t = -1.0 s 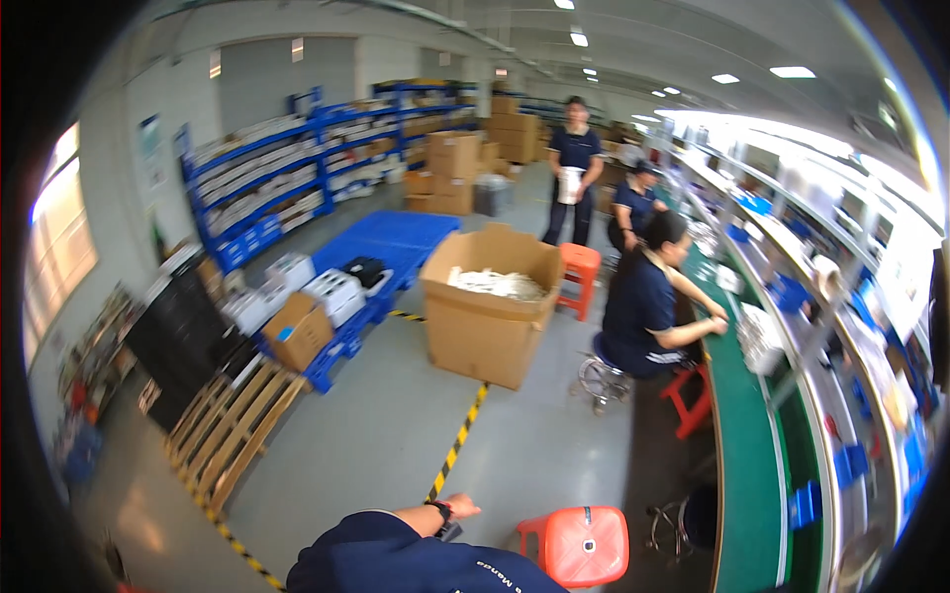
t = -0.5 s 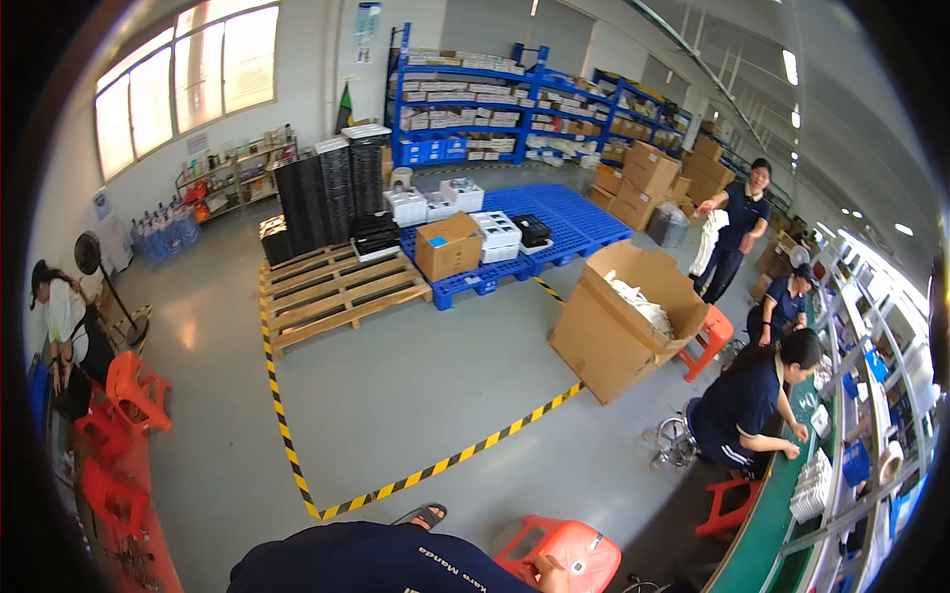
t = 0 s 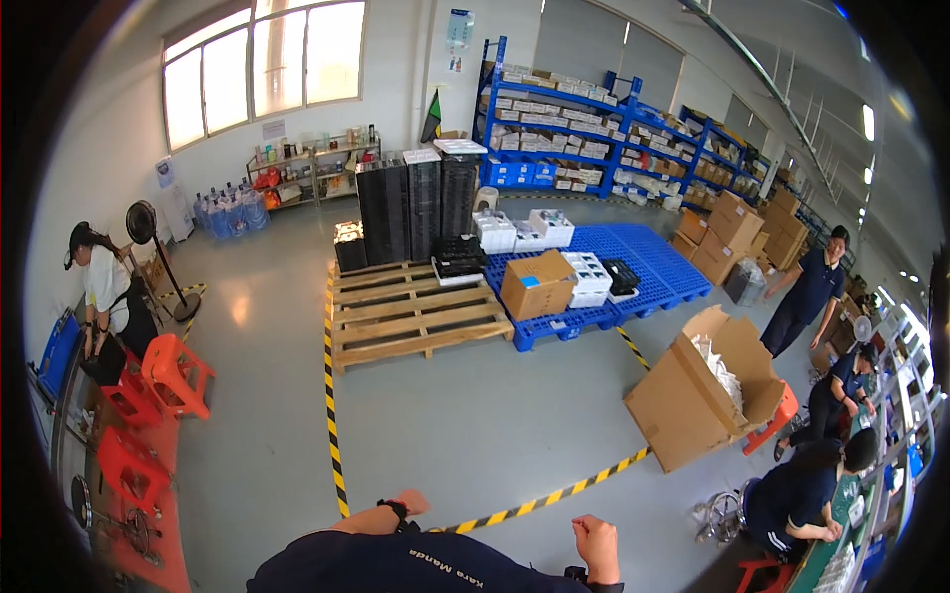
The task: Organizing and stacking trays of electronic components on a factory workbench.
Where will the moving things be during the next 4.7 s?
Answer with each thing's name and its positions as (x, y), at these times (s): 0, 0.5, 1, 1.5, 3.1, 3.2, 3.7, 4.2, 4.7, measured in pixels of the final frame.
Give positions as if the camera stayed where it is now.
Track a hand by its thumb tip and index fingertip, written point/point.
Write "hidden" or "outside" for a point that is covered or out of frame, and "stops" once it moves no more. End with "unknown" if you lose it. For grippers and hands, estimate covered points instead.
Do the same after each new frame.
left hand: (426, 512)/(420, 512) (374, 522)/(376, 522) (460, 400)/(455, 407) (444, 382)/(441, 384) (597, 280)/(594, 283) (607, 275)/(604, 278) (628, 252)/(623, 255) (602, 237)/(598, 238) (574, 215)/(569, 216)
right hand: (576, 530)/(579, 526) (578, 534)/(581, 535) (598, 473)/(599, 479) (612, 443)/(612, 451) (712, 311)/(714, 314) (699, 315)/(701, 318) (714, 301)/(716, 305) (730, 214)/(731, 215) (703, 206)/(704, 207)

